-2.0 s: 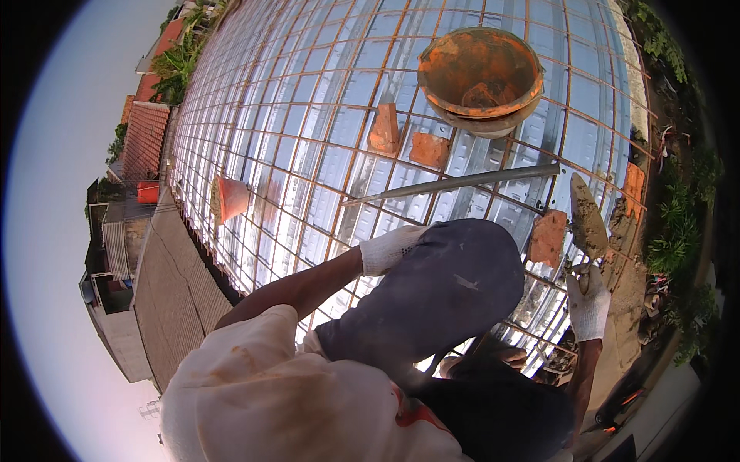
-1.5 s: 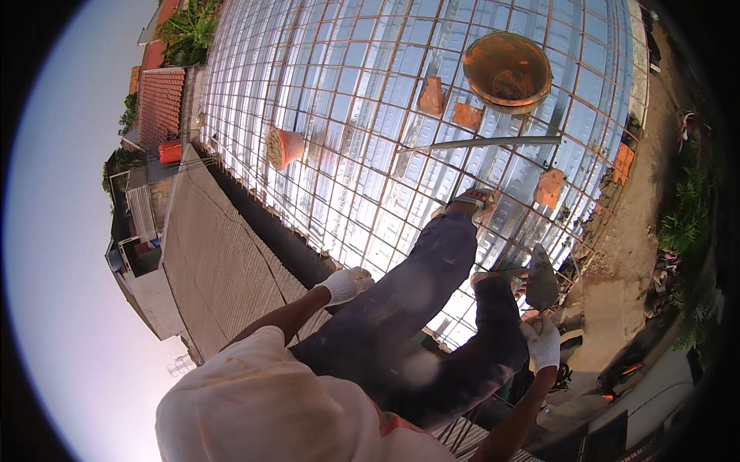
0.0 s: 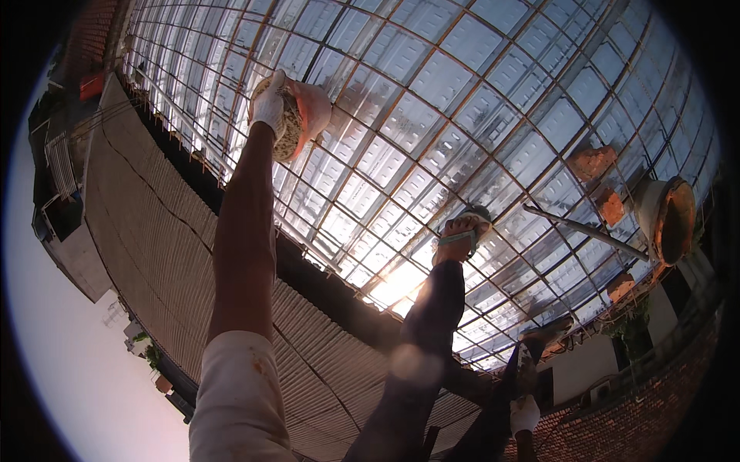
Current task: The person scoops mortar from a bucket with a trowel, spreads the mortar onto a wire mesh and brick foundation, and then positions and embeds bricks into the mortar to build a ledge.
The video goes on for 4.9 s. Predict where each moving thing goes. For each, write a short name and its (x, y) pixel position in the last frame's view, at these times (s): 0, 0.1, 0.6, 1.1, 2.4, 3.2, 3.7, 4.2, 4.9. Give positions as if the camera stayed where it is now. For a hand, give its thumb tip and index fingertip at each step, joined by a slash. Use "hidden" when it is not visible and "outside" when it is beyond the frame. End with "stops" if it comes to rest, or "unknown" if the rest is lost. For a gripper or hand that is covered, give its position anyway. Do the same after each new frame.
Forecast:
pink bucket of mortar: (296, 114) (293, 115) (376, 161) (597, 321) (653, 300) (645, 280) (648, 283) stops
trowel with wooden handle: (525, 372) (524, 375) (520, 375) (548, 392) (561, 402) (638, 317) (635, 313) (650, 307) (638, 303)
left hand: (266, 74)/(275, 85) (231, 87)/(243, 97) (300, 157)/(303, 195) (607, 341)/(591, 348) (659, 316)/(653, 306) (653, 267)/(645, 257) (656, 270)/(649, 255) (656, 266)/(649, 256) (657, 264)/(648, 268)
right hand: (513, 402)/(521, 400) (511, 401)/(518, 399) (504, 401)/(510, 403) (525, 410)/(524, 411) (550, 419)/(541, 419) (630, 334)/(628, 337) (632, 319)/(631, 319) (640, 327)/(641, 328) (634, 313)/(634, 314)

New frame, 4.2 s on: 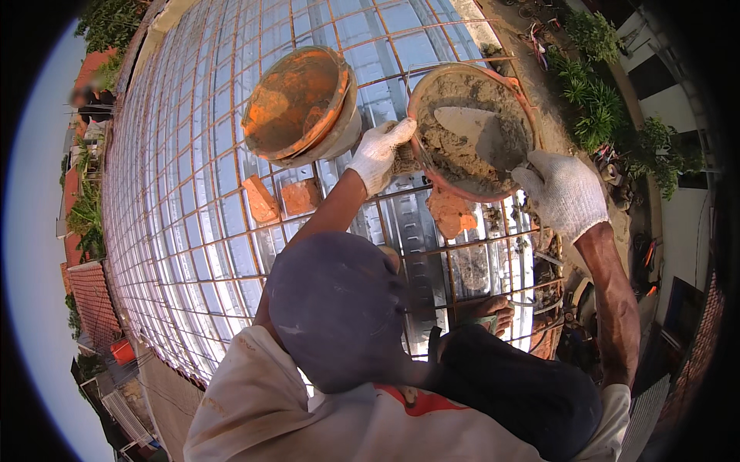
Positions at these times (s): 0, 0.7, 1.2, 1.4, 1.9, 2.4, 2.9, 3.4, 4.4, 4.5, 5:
trowel with wooden handle: (486, 139) (474, 170) (495, 181) (534, 213) (586, 298) (559, 302) (567, 307) (589, 319) (603, 284) (589, 218) (508, 160)
left hand: (408, 119)/(414, 128) (399, 119)/(405, 140) (379, 116)/(392, 126) (374, 112)/(384, 123) (371, 116)/(375, 124) (356, 118)/(361, 122) (356, 122)/(362, 126) (355, 123)/(361, 128) (370, 146)/(371, 146) (397, 172)/(394, 165) (348, 217)/(345, 207)
right hand: (528, 172)/(543, 167) (489, 185)/(505, 182) (505, 207)/(512, 201) (551, 242)/(553, 232) (593, 322)/(595, 322) (561, 322)/(565, 324) (568, 326)/(571, 329) (571, 337)/(575, 332) (595, 308)/(597, 300) (583, 260)/(589, 238) (517, 173)/(521, 151)

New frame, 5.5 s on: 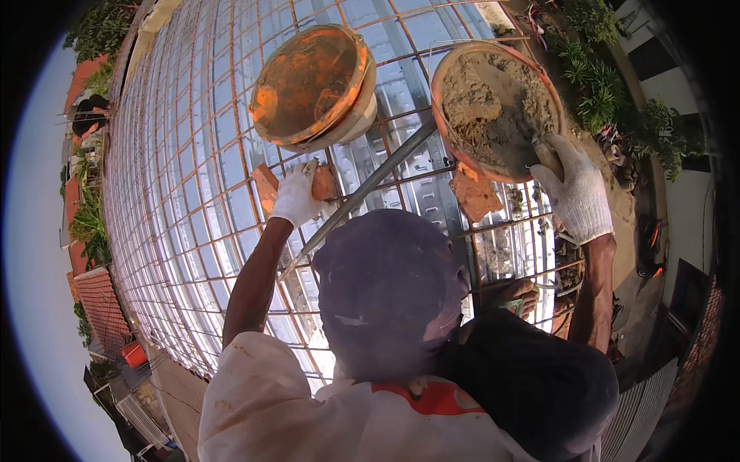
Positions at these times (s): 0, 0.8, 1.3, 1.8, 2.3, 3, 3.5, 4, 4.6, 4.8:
trowel with wooden handle: (536, 139) (542, 154) (546, 167) stops
square red brick piece: (320, 182) (438, 223) (536, 300) (598, 274) (584, 260) (594, 260) (595, 258) (584, 256) (579, 255) (578, 256)
left hand: (326, 203)/(312, 163) (433, 245)/(445, 207) (516, 312)/(535, 275) (574, 275)/(571, 243) (552, 265)/(545, 244) (549, 261)/(548, 251) (549, 263)/(547, 252) (557, 267)/(550, 250) (555, 274)/(553, 257) (556, 273)/(554, 258)
right hand: (538, 169)/(549, 139) (510, 162)/(523, 134) (558, 292)/(555, 277) (610, 271)/(611, 267) (595, 248)/(590, 241) (602, 256)/(600, 236) (601, 259)/(601, 233) (593, 251)/(591, 235) (589, 245)/(589, 242) (587, 247)/(588, 245)

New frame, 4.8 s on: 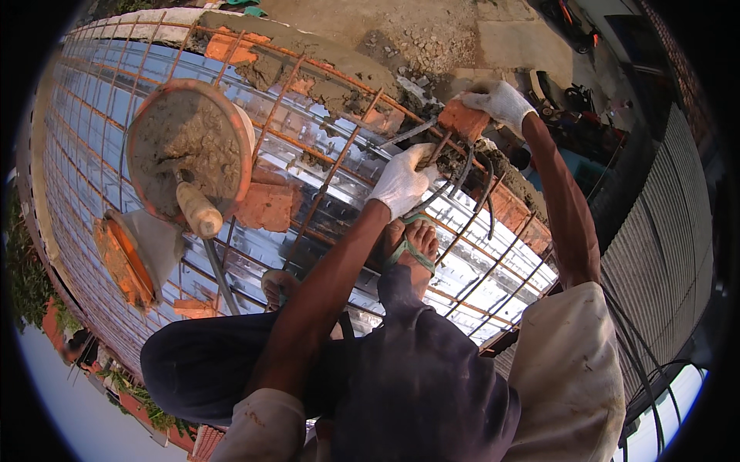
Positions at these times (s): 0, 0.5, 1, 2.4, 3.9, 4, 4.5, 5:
square red brick piece: (464, 119) (464, 120) (464, 121) (465, 121) (319, 252) (317, 254) (332, 252) (313, 258)
left hand: (438, 169)/(431, 149) (435, 169)/(430, 152) (436, 168)/(431, 153) (429, 161)/(424, 149) (428, 51)/(441, 22) (390, 71)/(395, 30) (153, 370)/(159, 315) (283, 266)/(280, 247)
right hand: (465, 102)/(469, 97) (467, 107)/(473, 97) (465, 108)/(471, 96) (471, 123)/(454, 96) (325, 257)/(326, 241) (326, 255)/(328, 240) (345, 261)/(338, 231) (322, 264)/(316, 237)

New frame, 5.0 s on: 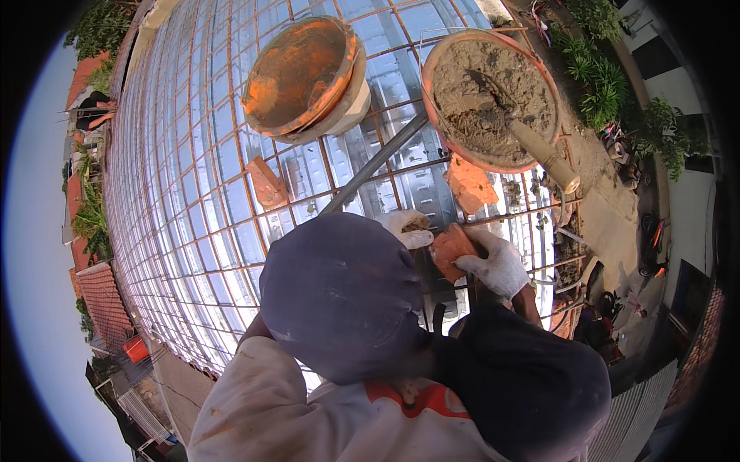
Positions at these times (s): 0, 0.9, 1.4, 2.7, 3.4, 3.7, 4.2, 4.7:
square red brick piece: (453, 252) (446, 236) (441, 225) (470, 250) (475, 250) stops
long tapered red brick piece: (267, 184) (266, 170) (285, 212) (400, 223) (439, 243) (450, 244) (598, 257) (586, 252)
small broken brick fragment: hidden hidden hidden (380, 246) (389, 255) stops
left hand: (429, 236)/(426, 219) (286, 177)/(256, 176) (268, 204)/(299, 183) (388, 209)/(418, 203) (423, 218)/(441, 230) (424, 218)/(440, 232) (427, 229)/(443, 244) (420, 225)/(436, 243)
right hand: (462, 263)/(466, 240) (486, 248)/(498, 225) (453, 241)/(437, 224) (471, 260)/(481, 227) (454, 256)/(473, 223) (465, 264)/(477, 233) (612, 252)/(613, 246) (598, 238)/(599, 234)

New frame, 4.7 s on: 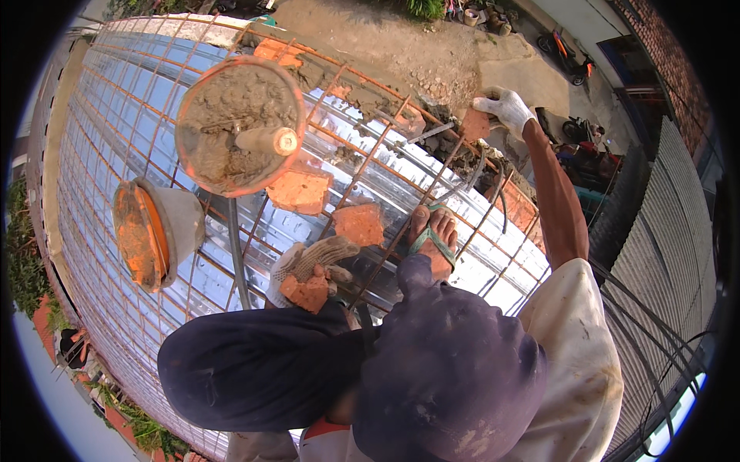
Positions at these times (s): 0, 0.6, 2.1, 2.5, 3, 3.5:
long tapered red brick piece: (475, 122) (471, 119) (467, 144) (468, 137) (460, 138) (461, 141)
right hand: (473, 101)/(475, 96) (470, 110)/(467, 97) (467, 131)/(460, 115) (470, 150)/(472, 112) (455, 151)/(468, 133) (457, 155)/(468, 134)

